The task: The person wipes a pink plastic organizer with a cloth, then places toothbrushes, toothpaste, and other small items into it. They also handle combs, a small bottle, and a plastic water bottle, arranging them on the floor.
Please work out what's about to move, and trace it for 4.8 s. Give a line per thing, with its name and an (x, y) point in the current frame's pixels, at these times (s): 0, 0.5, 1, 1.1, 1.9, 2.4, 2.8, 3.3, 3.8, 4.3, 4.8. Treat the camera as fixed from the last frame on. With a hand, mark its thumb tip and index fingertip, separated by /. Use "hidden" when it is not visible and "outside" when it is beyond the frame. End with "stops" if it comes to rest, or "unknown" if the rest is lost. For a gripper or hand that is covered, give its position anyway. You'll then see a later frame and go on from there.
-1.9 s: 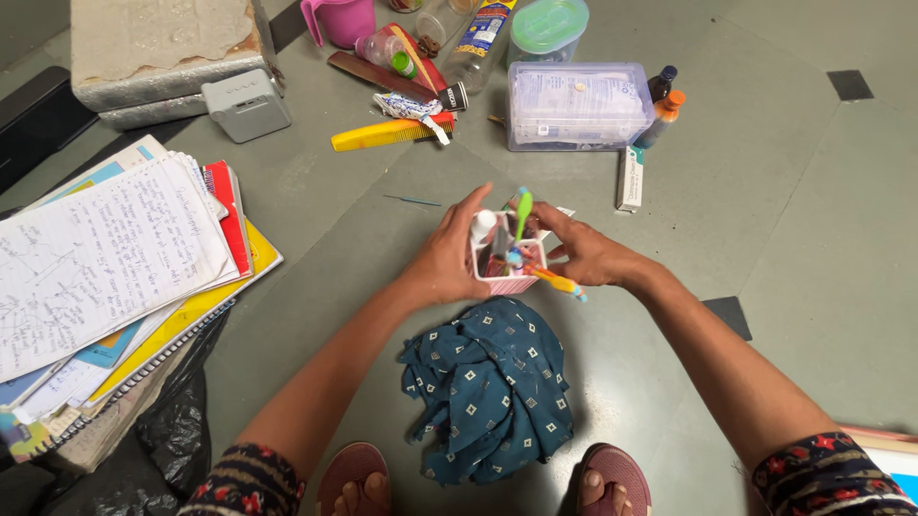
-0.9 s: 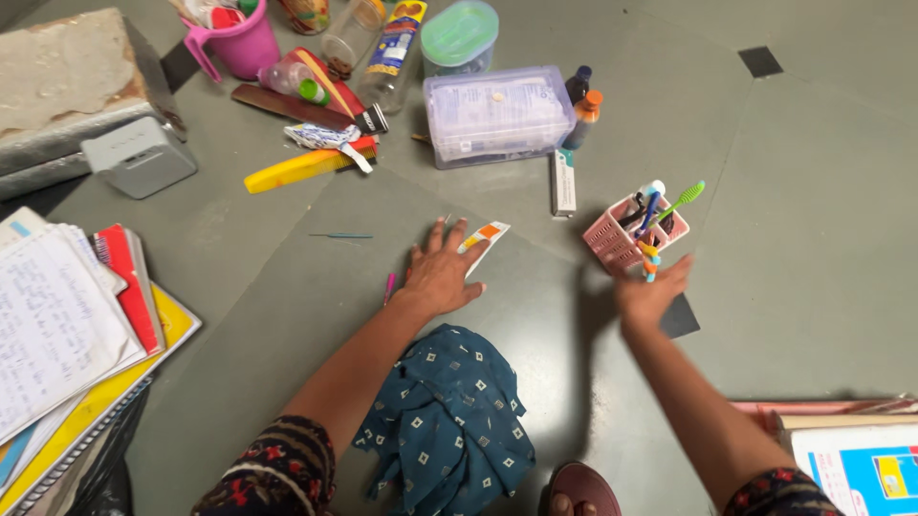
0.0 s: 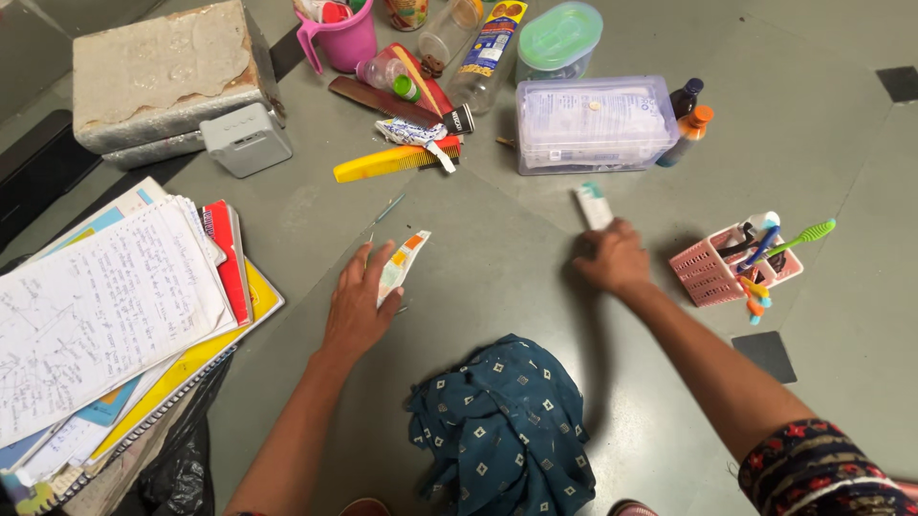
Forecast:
white and orange flattened tube: (402, 262) (390, 265) (394, 286) (398, 288) (321, 290) (317, 283) stops
small white and teal carton: (594, 208) (415, 270) (430, 292) (430, 292) (342, 289) (353, 297) stops
orange and yellow sachet: hidden (360, 297) hidden hidden hidden hidden hidden hidden hidden hidden (318, 409)
yellow and orange comb: (394, 161) (394, 161) (394, 161) (394, 161) (394, 161) (394, 161) (399, 172) (396, 160) (461, 263) (461, 281) (461, 282)
blue and white crumpled wrapper: (413, 135) (413, 135) (413, 135) (413, 135) (413, 135) (413, 135) (417, 146) (419, 140) (502, 274) (496, 286) (325, 335)
left hand: (399, 294)/(387, 249) (403, 234)/(372, 195) (392, 259)/(393, 248) (400, 271)/(396, 255) (396, 323)/(401, 286) (411, 215)/(407, 177) (431, 192)/(419, 145) (415, 152)/(419, 150) (485, 268)/(492, 255) (481, 293)/(490, 266) (332, 335)/(326, 288)
right hand: (577, 265)/(587, 236) (435, 324)/(415, 295) (467, 260)/(458, 244) (469, 259)/(461, 244) (482, 279)/(471, 255) (512, 297)/(499, 268) (501, 281)/(491, 239) (506, 267)/(496, 244) (521, 275)/(513, 249) (532, 293)/(524, 266) (511, 329)/(499, 300)

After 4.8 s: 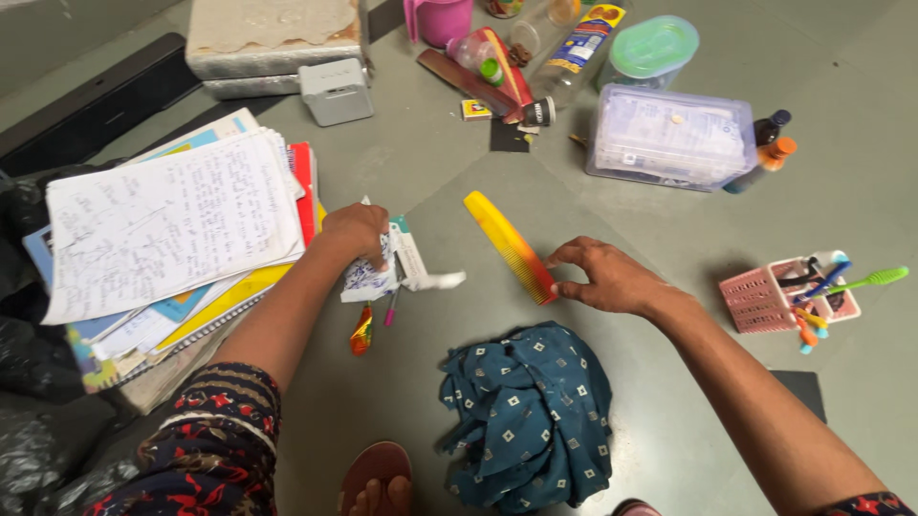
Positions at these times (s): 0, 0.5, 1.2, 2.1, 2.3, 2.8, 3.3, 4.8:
yellow and orange comb: (511, 247) (505, 242) (519, 245) (517, 315) stops
pink comb: (505, 66) (505, 66) (505, 66) (505, 66) (505, 66) (504, 79) (508, 150) (519, 245)
red comb: hidden hidden hidden hidden hidden (510, 79) (516, 78) (548, 188)
brown comb: (466, 82) (466, 82) (466, 82) (466, 82) (466, 82) (459, 87) (462, 67) (516, 160)
small green-capped jar: (491, 70) (491, 70) (491, 70) (491, 70) (491, 70) (475, 88) (484, 96) (509, 242)
small black cup: (538, 112) (538, 112) (538, 112) (538, 112) (538, 112) (535, 129) (532, 145) (532, 145)
small clear bottle with pink cap: (469, 52) (469, 52) (469, 52) (469, 52) (469, 52) (471, 58) (504, 58) (504, 58)
left hand: (382, 272)/(383, 230) (425, 250)/(427, 218) (484, 226)/(463, 189) (506, 144)/(519, 111) (522, 121)/(533, 94) (511, 153)/(520, 117) (503, 139)/(488, 97) (528, 233)/(522, 189)
right hand: (556, 293)/(548, 266) (525, 297)/(527, 240) (541, 287)/(544, 282) (565, 227)/(584, 192) (562, 224)/(581, 189) (560, 224)/(581, 189) (561, 233)/(581, 198) (562, 230)/(583, 196)

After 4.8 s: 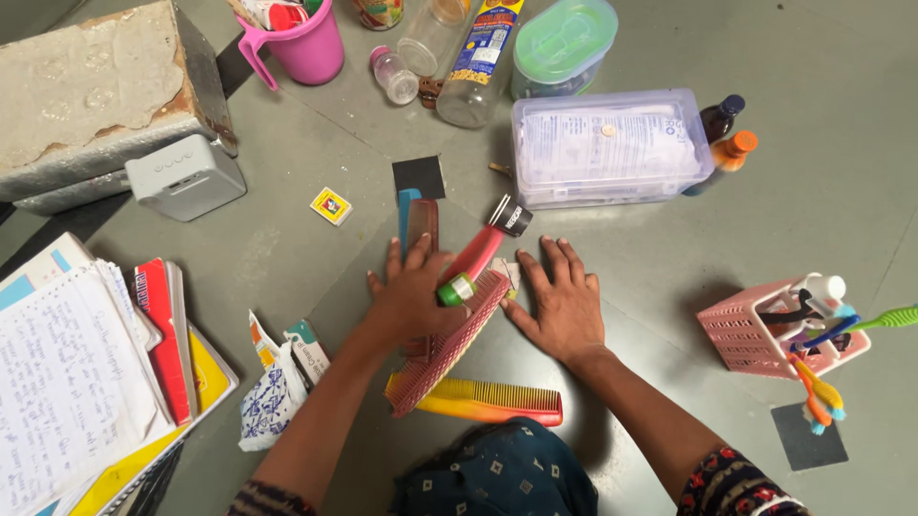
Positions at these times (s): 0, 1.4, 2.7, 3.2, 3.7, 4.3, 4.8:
pink comb: (452, 344) (464, 329) (468, 361) (460, 389) hidden hidden (434, 458)
red comb: (475, 258) hidden (455, 383) (441, 446) stops
brown comb: (422, 236) hidden (447, 463) outside hidden hidden hidden
small green-capped jar: (458, 291) (478, 308) (478, 308) (487, 325) (497, 300) (473, 296) (492, 305)
small black cup: (509, 216) (521, 236) (534, 374) (544, 404) stops
left hand: (464, 315)/(447, 254) (515, 247)/(511, 198) (434, 400)/(447, 334) (407, 416)/(422, 346) (467, 453)/(471, 376) (439, 409)/(462, 387) (454, 401)/(479, 393)
right hand: (505, 305)/(524, 253) (508, 302)/(526, 253) (559, 370)/(530, 347) (496, 462)/(470, 409) (511, 443)/(501, 372) (513, 431)/(494, 411) (476, 469)/(481, 446)

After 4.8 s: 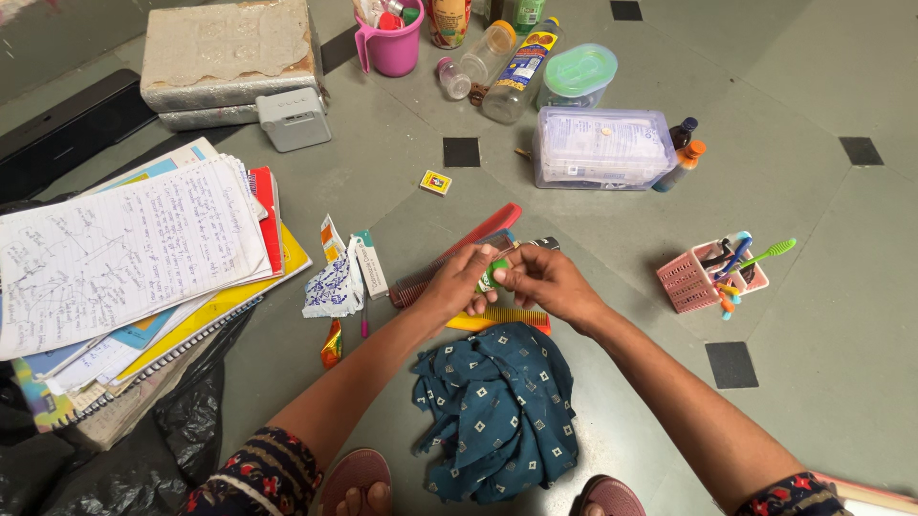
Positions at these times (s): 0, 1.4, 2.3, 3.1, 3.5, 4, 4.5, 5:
small green-capped jar: (493, 275) (491, 292) (490, 269) (445, 259) (430, 269) (342, 202) (463, 268) (487, 260)
small black cup: (544, 247) (544, 247) (544, 247) (533, 255) (557, 253) (373, 303) (373, 303) (393, 315)
left hand: (485, 249)/(498, 260) (489, 265)/(490, 292) (478, 232)/(503, 246) (471, 267)/(462, 245) (453, 270)/(448, 259) (364, 208)/(342, 184) (451, 277)/(432, 238) (379, 314)/(395, 273)
right hand: (499, 274)/(499, 275) (497, 308)/(497, 278) (493, 273)/(500, 274) (542, 280)/(537, 241) (571, 265)/(561, 252) (450, 280)/(419, 243) (451, 295)/(432, 246) (474, 282)/(466, 247)

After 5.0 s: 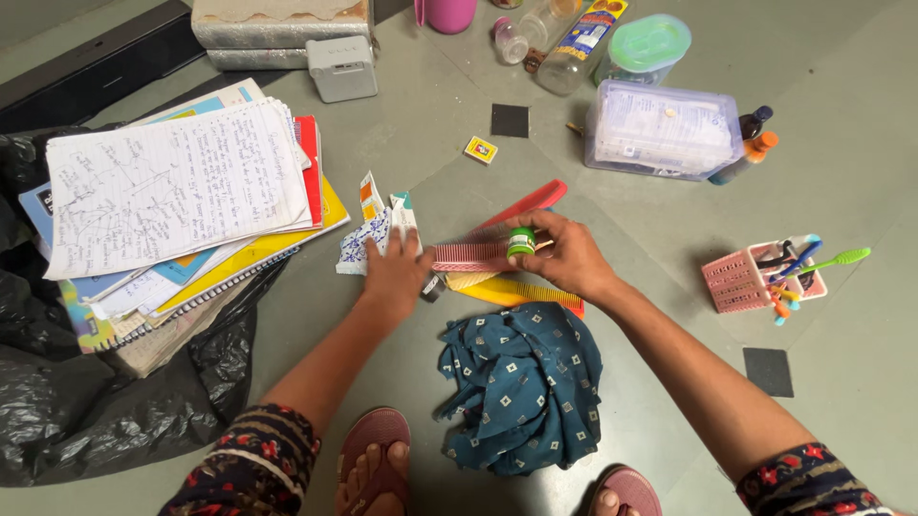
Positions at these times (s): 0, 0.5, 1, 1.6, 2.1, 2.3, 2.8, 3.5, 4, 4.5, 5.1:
small green-capped jar: (521, 242) (512, 245) (484, 215) (534, 224) (554, 225) (563, 228) (564, 235) (533, 235) (523, 236) (532, 239) (606, 228)
yellow matchbox: (480, 149) (480, 149) (480, 149) (480, 149) (496, 161) (503, 176) (441, 192) (359, 215) stops
left hand: (415, 284)/(435, 245) (507, 240)/(502, 216) (489, 231)/(471, 165) (501, 225)/(514, 161) (499, 172)/(502, 144) (506, 187)/(504, 145) (406, 193)/(384, 118) (533, 231)/(527, 210) (521, 221)/(527, 226) (527, 226)/(526, 241) (501, 224)/(497, 217)
right hand: (519, 262)/(514, 225) (515, 265)/(515, 204) (541, 247)/(537, 208) (537, 225)/(540, 197) (553, 223)/(557, 197) (561, 225)/(565, 197) (561, 243)/(561, 213) (544, 254)/(537, 205) (550, 249)/(563, 180) (548, 239)/(535, 217) (610, 241)/(611, 213)

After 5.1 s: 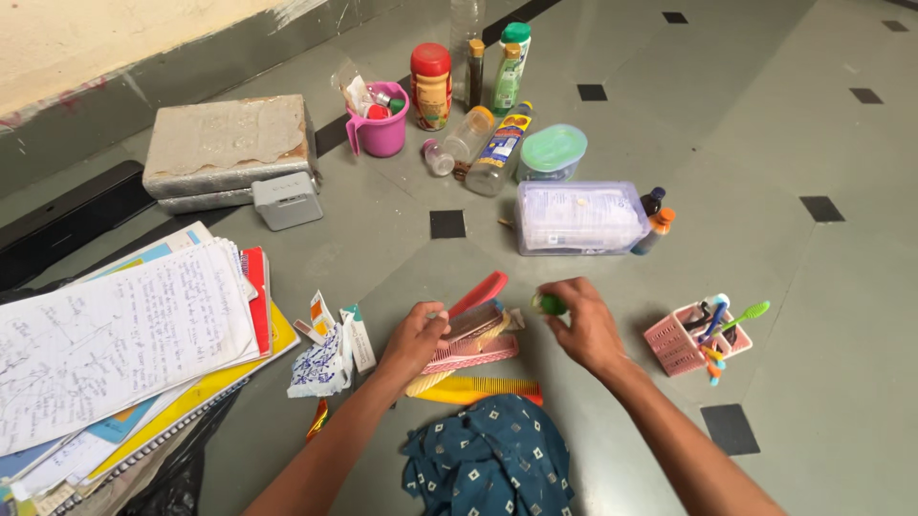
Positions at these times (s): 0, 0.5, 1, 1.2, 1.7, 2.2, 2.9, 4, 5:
small green-capped jar: (549, 304) (568, 335) (555, 336) (555, 336) (555, 336) (555, 336) (555, 336) (555, 336) hidden
small brown hair clip: (506, 224) (506, 224) (506, 224) (506, 224) (506, 224) (517, 231) (534, 242) hidden hidden
left hand: (446, 317)/(443, 308) (441, 315)/(421, 283) (421, 313)/(409, 249) (419, 290)/(411, 222) (419, 260)/(412, 195) (419, 257)/(413, 191) (417, 256)/(418, 224) (490, 294)/(497, 244) (425, 263)/(410, 205)
right hand: (550, 320)/(546, 294) (562, 335)/(556, 300) (484, 261)/(484, 229) (482, 237)/(483, 208) (468, 207)/(461, 195) (470, 239)/(467, 228) (538, 239)/(537, 234) (639, 280)/(625, 263) (454, 225)/(450, 201)

